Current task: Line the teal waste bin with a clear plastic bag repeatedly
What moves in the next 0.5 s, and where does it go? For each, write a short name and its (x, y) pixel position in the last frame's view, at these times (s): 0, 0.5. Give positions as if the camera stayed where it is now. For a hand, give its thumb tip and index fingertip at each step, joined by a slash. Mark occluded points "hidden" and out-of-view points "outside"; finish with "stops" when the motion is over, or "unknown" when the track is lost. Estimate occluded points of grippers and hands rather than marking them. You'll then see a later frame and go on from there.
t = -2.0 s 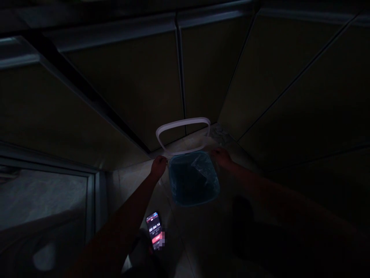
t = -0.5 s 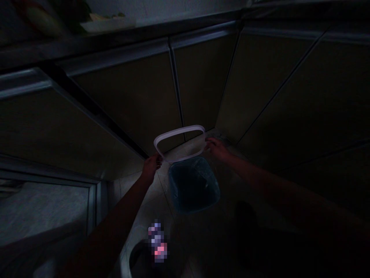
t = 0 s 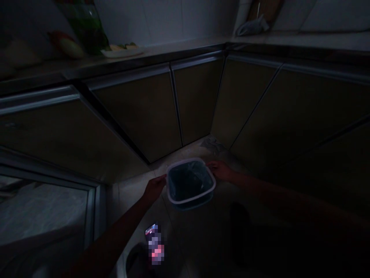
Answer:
left hand: (168, 180)/(169, 177) (175, 201)/(171, 182)
right hand: (206, 170)/(205, 168) (210, 180)/(205, 173)

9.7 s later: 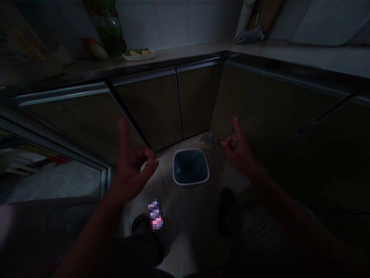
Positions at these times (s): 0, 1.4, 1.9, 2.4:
white hinged bin rim: (191, 167) (190, 165) (188, 165) (186, 147)
left hand: (160, 161)/(126, 119) (170, 184)/(172, 183) (172, 189)/(173, 189) (172, 195)/(176, 182)
right hand: (222, 141)/(231, 120) (203, 184)/(200, 185) (203, 184)/(199, 184) (200, 146)/(199, 145)

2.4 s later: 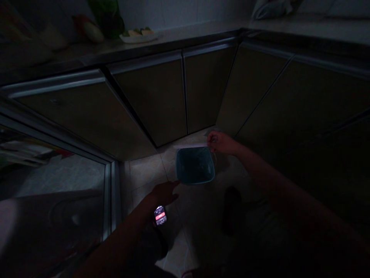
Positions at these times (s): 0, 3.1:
white hinged bin rim: (193, 147) (191, 154)
clear plastic bag: (196, 165) (194, 212)
left hand: (176, 196)/(180, 182) (102, 230)/(94, 228)
right hand: (207, 145)/(206, 144) (288, 188)/(277, 182)

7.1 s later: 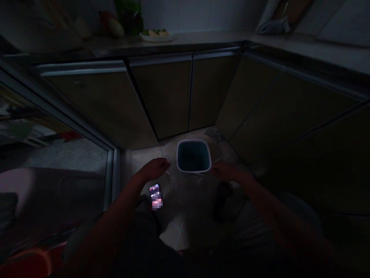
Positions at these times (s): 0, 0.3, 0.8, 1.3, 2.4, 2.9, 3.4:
white hinged bin rim: (194, 156) (194, 156) (194, 156) (194, 156) (193, 155) (194, 155) (193, 138)
left hand: (169, 163)/(166, 170) (170, 163)/(166, 169) (169, 144)/(159, 155) (152, 111)/(157, 131) (166, 166)/(166, 164) (167, 166)/(167, 169) (167, 164)/(162, 168)

